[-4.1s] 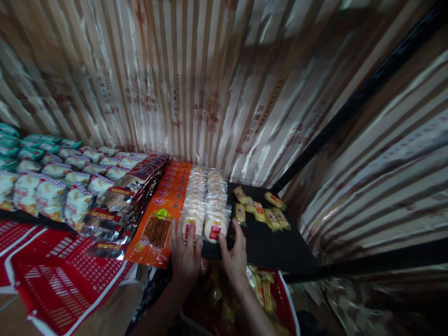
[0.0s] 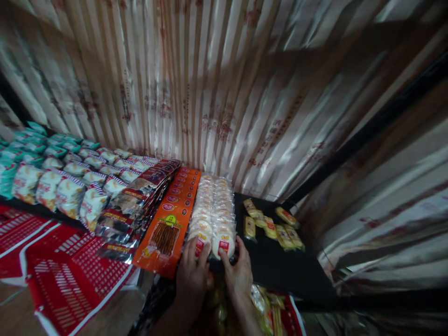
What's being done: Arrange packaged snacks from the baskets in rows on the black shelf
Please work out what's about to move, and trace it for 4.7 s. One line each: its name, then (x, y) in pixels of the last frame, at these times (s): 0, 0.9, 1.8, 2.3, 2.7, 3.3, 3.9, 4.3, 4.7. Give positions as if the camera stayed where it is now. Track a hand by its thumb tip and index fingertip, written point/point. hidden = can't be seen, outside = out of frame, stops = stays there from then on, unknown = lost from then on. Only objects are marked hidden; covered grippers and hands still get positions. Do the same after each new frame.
white round rice cracker packet: hidden hidden hidden hidden hidden hidden (217, 314) (222, 303) (224, 298)
left hand: (206, 262)/(209, 245) (205, 253)/(207, 250) (214, 304)/(216, 292) (209, 312)/(213, 303) (205, 298)/(211, 281) (205, 295)/(207, 274) (207, 316)/(213, 306) (209, 297)/(212, 293) (210, 296)/(211, 291)
right hand: (223, 248)/(237, 237) (228, 250)/(239, 238) (236, 313)/(231, 304) (239, 302)/(234, 287) (228, 280)/(224, 279) (227, 287)/(225, 285) (229, 325)/(224, 317) (239, 309)/(236, 297) (231, 316)/(230, 303)

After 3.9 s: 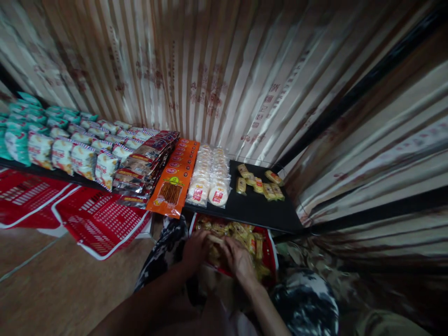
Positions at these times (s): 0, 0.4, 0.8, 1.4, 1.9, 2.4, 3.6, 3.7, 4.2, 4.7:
white round rice cracker packet: (215, 240) (218, 231) (220, 228) (219, 203) (218, 199) stops
left hand: (207, 240)/(212, 235) (209, 226)/(211, 225) (210, 225)/(210, 224) (206, 214)/(212, 206) (208, 211)/(214, 203) (206, 211)/(208, 197) (214, 243)/(210, 226) (213, 239)/(209, 225) (208, 239)/(210, 231) (207, 232)/(208, 233)
right hand: (223, 243)/(220, 240) (230, 230)/(229, 226) (225, 233)/(224, 229) (226, 206)/(226, 204) (224, 206)/(228, 197) (220, 209)/(223, 196) unknown

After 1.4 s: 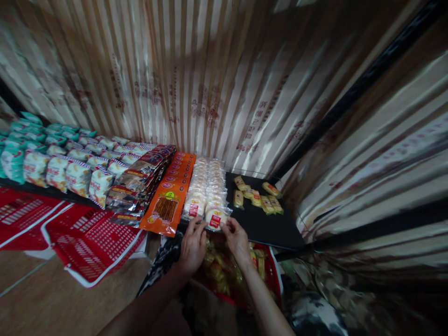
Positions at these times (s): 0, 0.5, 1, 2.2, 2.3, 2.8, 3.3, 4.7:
left hand: (202, 232)/(208, 224) (204, 229)/(210, 220) (201, 229)/(203, 213) (212, 263)/(207, 244) (211, 259)/(207, 242) (205, 259)/(207, 249) (203, 251)/(205, 252) (235, 220)/(233, 211)
right hand: (222, 222)/(222, 220) (221, 222)/(224, 212) (216, 225)/(219, 212) unknown

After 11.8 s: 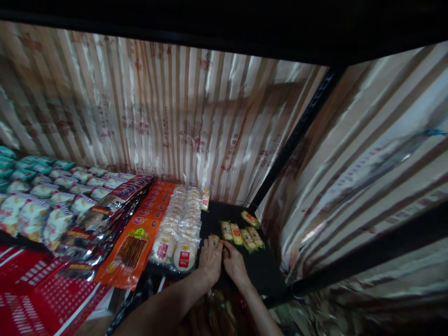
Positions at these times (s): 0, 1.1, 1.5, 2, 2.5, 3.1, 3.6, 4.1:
small yellow snack packet: (221, 245) (216, 217) (209, 210) (208, 207) stops
small yellow snack packet: (227, 231) (227, 231) (227, 231) (227, 231) (226, 231) (226, 232) (224, 244) (219, 238)
left hand: (216, 252)/(220, 243) (217, 225)/(214, 214) (216, 220)/(210, 211) (215, 214)/(210, 208) (216, 214)/(213, 209) (224, 232)/(228, 231) (225, 243)/(225, 243) unknown
right hand: (226, 250)/(218, 242) (217, 223)/(215, 220) (211, 214)/(208, 210) (211, 212)/(206, 210) (214, 213)/(211, 206) (228, 236)/(221, 229) (231, 251)/(226, 243) (224, 246)/(222, 243)

